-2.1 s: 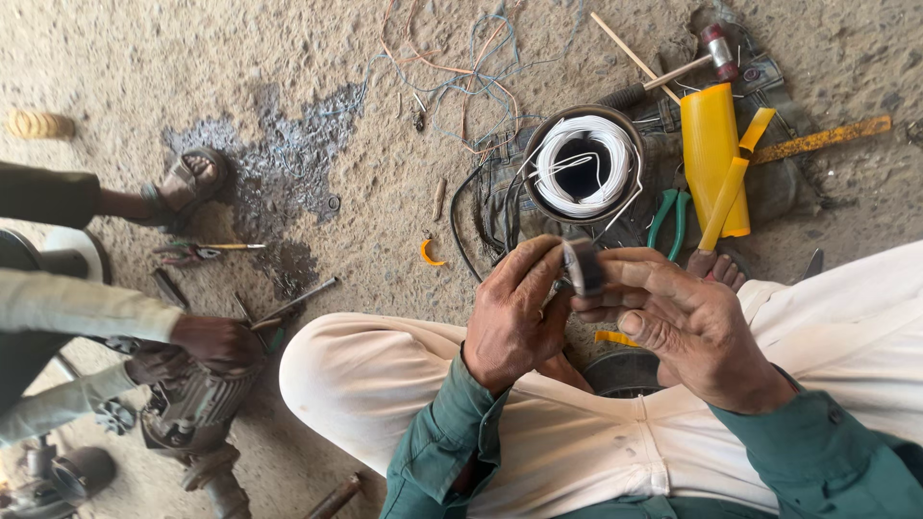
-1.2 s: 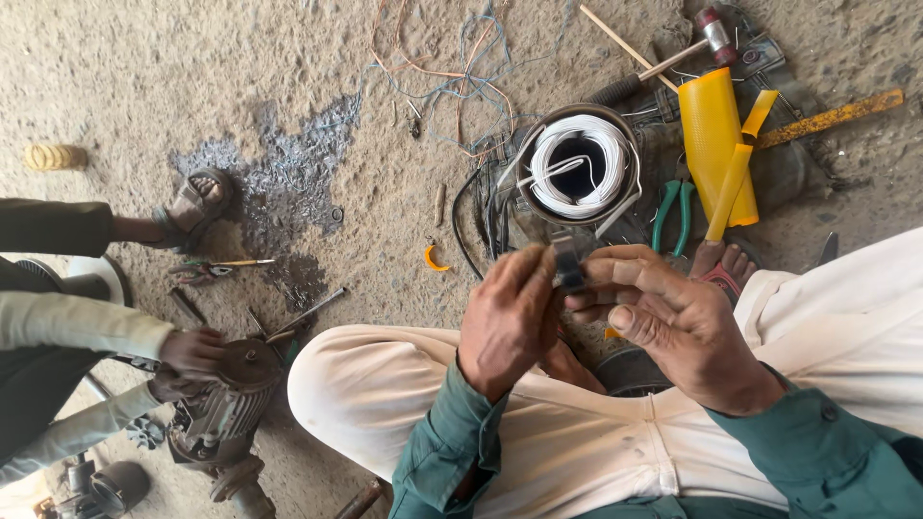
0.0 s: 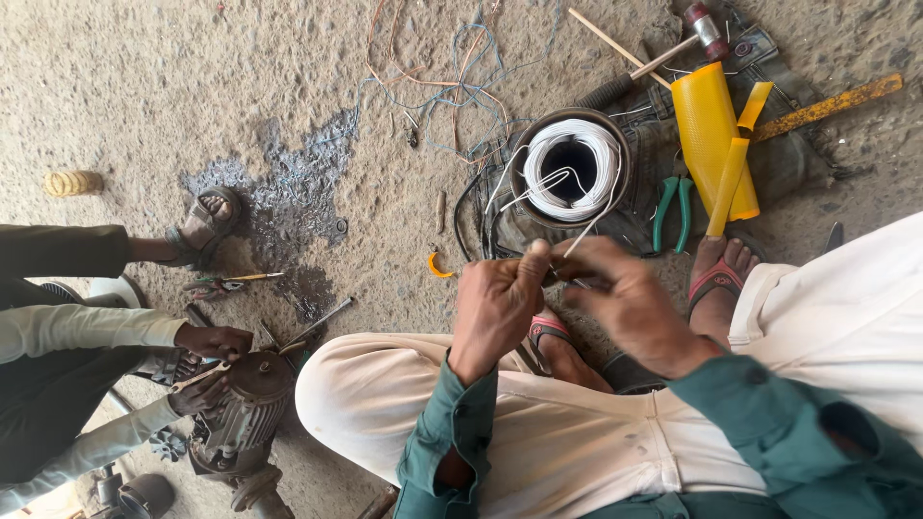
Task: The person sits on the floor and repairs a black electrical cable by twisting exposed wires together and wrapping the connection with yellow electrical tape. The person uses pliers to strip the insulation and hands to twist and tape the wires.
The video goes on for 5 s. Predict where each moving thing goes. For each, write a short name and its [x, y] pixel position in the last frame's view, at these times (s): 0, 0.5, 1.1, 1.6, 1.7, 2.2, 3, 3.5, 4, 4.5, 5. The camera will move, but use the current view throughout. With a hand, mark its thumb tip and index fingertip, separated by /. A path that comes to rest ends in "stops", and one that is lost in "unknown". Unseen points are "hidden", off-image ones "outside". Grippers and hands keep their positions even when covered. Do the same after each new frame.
black electrical tape roll: [557, 270] [565, 267] [562, 272] [527, 239] [533, 239] [561, 273] [553, 271] [565, 269] [563, 269] [551, 233] [568, 272]
left hand: [541, 244]/[537, 301] [532, 280]/[542, 250] [536, 262]/[532, 256] [545, 247]/[540, 285] [549, 249]/[541, 286] [547, 250]/[542, 287] [543, 241]/[538, 291] [534, 274]/[548, 242] [549, 267]/[540, 273] [553, 252]/[552, 279] [519, 270]/[545, 240]
right hand: [566, 298]/[551, 265] [610, 305]/[581, 275] [578, 288]/[575, 270] [605, 253]/[599, 231] [588, 260]/[581, 235] [560, 296]/[551, 269] [562, 295]/[556, 265] [608, 300]/[577, 276] [577, 283]/[571, 265] [615, 268]/[594, 254] [591, 274]/[571, 272]

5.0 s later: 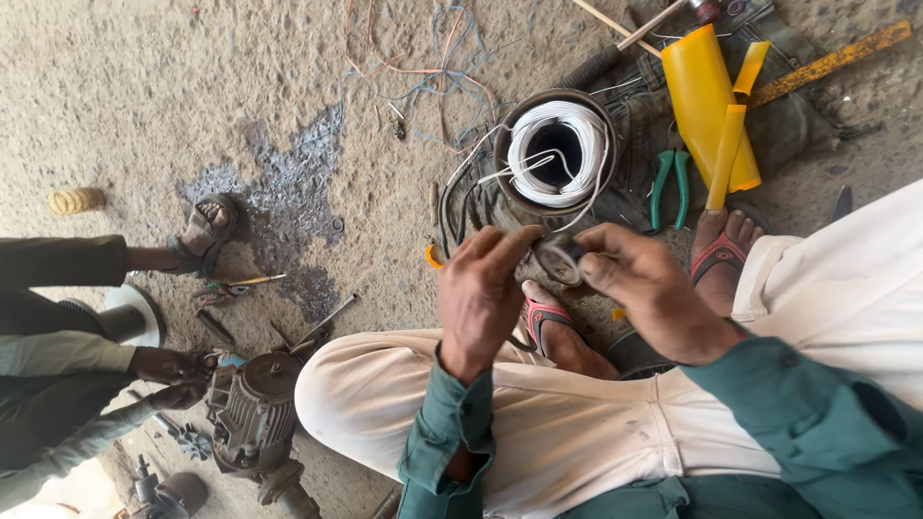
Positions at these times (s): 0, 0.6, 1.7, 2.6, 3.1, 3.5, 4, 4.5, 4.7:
black electrical tape roll: [560, 259] [558, 250] [561, 241] [528, 219] [580, 260] [576, 272] [569, 352] hidden hidden
black electrical cable with spliced leads: [531, 255] [532, 248] [541, 272] [551, 243] [566, 250] [567, 259] [532, 238] [542, 233] [528, 242]
left hand: [508, 261]/[533, 229] [527, 247]/[521, 247] [556, 265]/[544, 239] [538, 231]/[542, 268] [563, 250]/[548, 246] [554, 257]/[556, 257] [565, 240]/[535, 248] [550, 206]/[531, 251] [556, 223]/[531, 234]
right hand: [583, 261]/[564, 260] [570, 272]/[562, 255] [611, 268]/[583, 239] [601, 233]/[586, 224] [558, 284]/[546, 238] [566, 301]/[563, 291] [543, 348]/[566, 349] [549, 339]/[587, 345] [573, 294]/[596, 285]

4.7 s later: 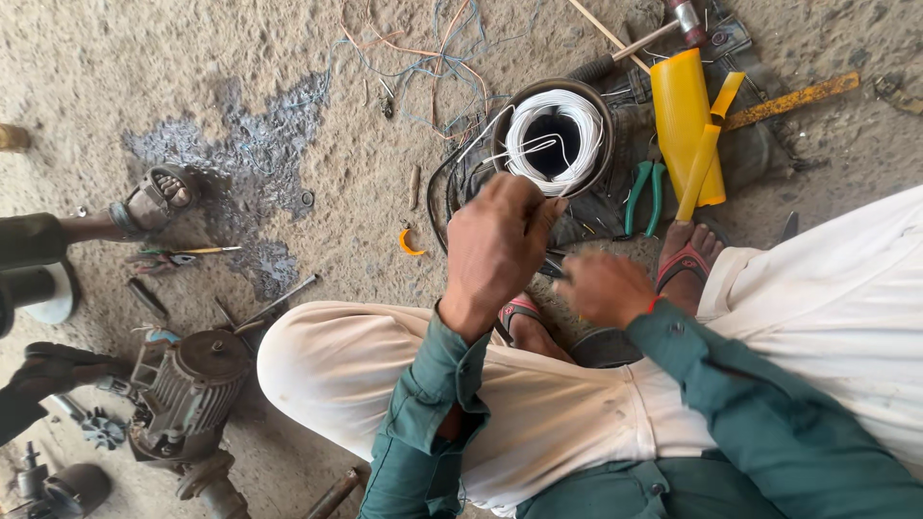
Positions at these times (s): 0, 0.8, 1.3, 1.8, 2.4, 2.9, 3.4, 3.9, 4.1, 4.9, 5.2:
black electrical cable with spliced leads: [531, 216] [484, 248] [519, 265] [474, 240] [493, 234] [483, 225] [488, 239] [500, 259] [515, 253] [521, 246] [521, 246]
left hand: [563, 197]/[532, 210] [373, 214]/[375, 198] [527, 309]/[515, 289] [460, 267]/[469, 266] [477, 253]/[503, 253] [471, 245]/[485, 224] [466, 244]/[489, 232] [495, 268]/[483, 270] [505, 266]/[498, 264] [507, 258]/[506, 256] [510, 254]/[516, 245]
right hand: [550, 285]/[570, 279] [685, 25]/[699, 1] [601, 244]/[565, 161] [578, 224]/[550, 161] [553, 164]/[535, 156] [538, 251]/[503, 156] [535, 228]/[527, 201] [522, 268]/[514, 250] [548, 261]/[557, 248] [572, 231]/[550, 229] [571, 240]/[538, 235]

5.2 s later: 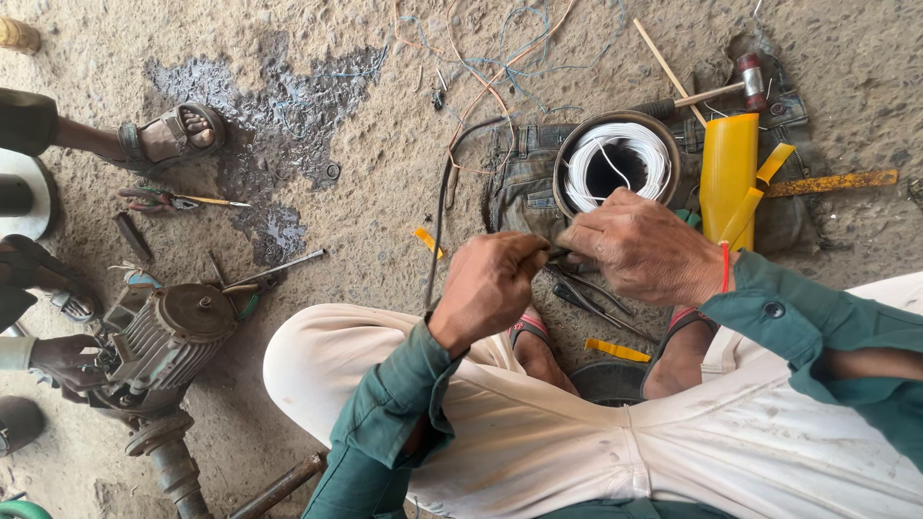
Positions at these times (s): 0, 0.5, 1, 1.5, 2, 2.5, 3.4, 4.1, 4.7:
black electrical cable with spliced leads: [554, 252] [563, 254] [588, 254] [579, 251] [582, 266] [560, 248] [547, 290] [547, 278] [555, 283]
left hand: [545, 257]/[549, 250] [561, 261]/[551, 269] [590, 257]/[580, 264] [581, 262]/[572, 258] [579, 271]/[579, 288] [551, 260]/[546, 277] [537, 295]/[544, 314] [527, 293]/[526, 280] [540, 289]/[525, 298]
right hand: [602, 256]/[572, 244] [609, 240]/[597, 243] [647, 193]/[615, 135] [624, 241]/[599, 237] [617, 255]/[598, 254] [615, 232]/[604, 232] [585, 293]/[601, 282] [593, 279]/[606, 269] [585, 305]/[578, 276]

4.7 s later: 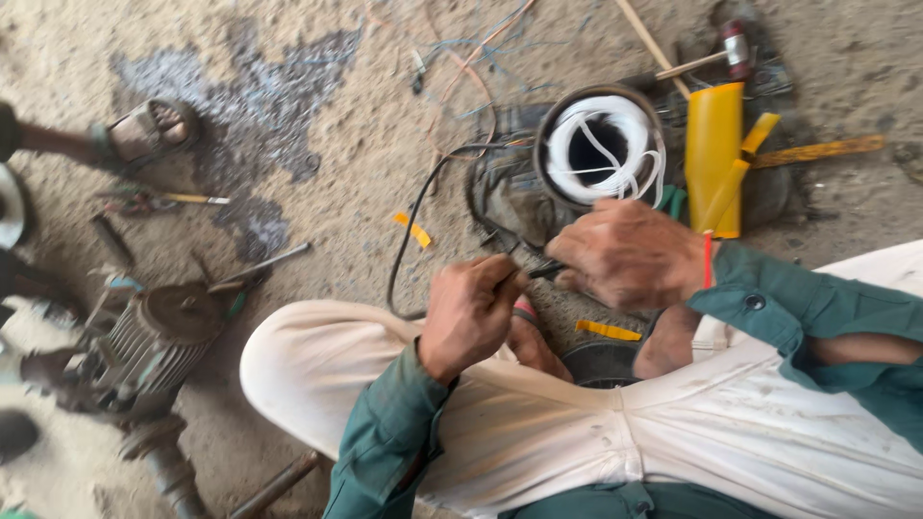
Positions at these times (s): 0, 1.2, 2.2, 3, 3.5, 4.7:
black electrical cable with spliced leads: [539, 270] [579, 254] [562, 248] [561, 257] [562, 267] [542, 286]
short yellow-backed tape strip: [759, 133] [759, 133] [761, 58] [585, 295] [583, 303] [544, 301]
left hand: [524, 276]/[509, 287] [572, 256]/[549, 268] [568, 247]/[546, 274] [568, 273]/[558, 287] [578, 291]/[567, 284] [529, 318]/[514, 275]
right hand: [571, 290]/[563, 261] [788, 118]/[796, 106] [783, 59]/[774, 45] [606, 299]/[579, 295] [592, 303]/[581, 293] [548, 300]/[542, 307]

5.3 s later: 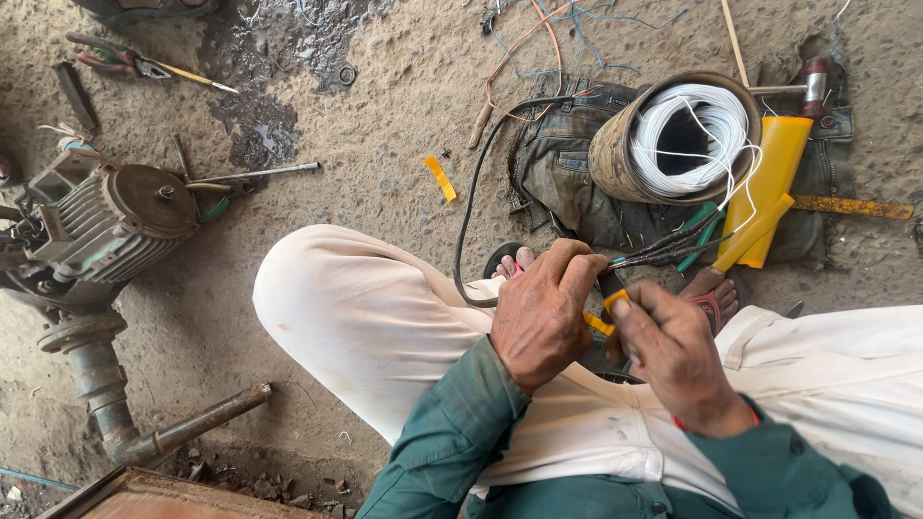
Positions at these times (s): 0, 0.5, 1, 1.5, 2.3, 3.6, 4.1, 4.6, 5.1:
black electrical cable with spliced leads: [613, 264] [633, 298] [592, 293] [600, 283] [605, 277] [613, 279] [597, 279] [585, 278] [600, 295]
short yellow-backed tape strip: [613, 303] [620, 312] [566, 304] [570, 284] [605, 313] [608, 298] [586, 281] [577, 278] hidden
left hand: [589, 302]/[601, 260] [604, 320]/[614, 303] [577, 281]/[572, 303] [584, 290]/[575, 284] [573, 300]/[597, 275] [573, 299]/[592, 273] [574, 288]/[562, 294] [575, 287]/[559, 285] [593, 301]/[580, 294]
right hand: [621, 306]/[612, 326] [623, 324]/[621, 355] [615, 304]/[598, 270] [605, 311]/[598, 302] [619, 339]/[612, 352] [624, 311]/[614, 325] [622, 278]/[604, 294] [604, 282]/[591, 286] [725, 196]/[693, 217]

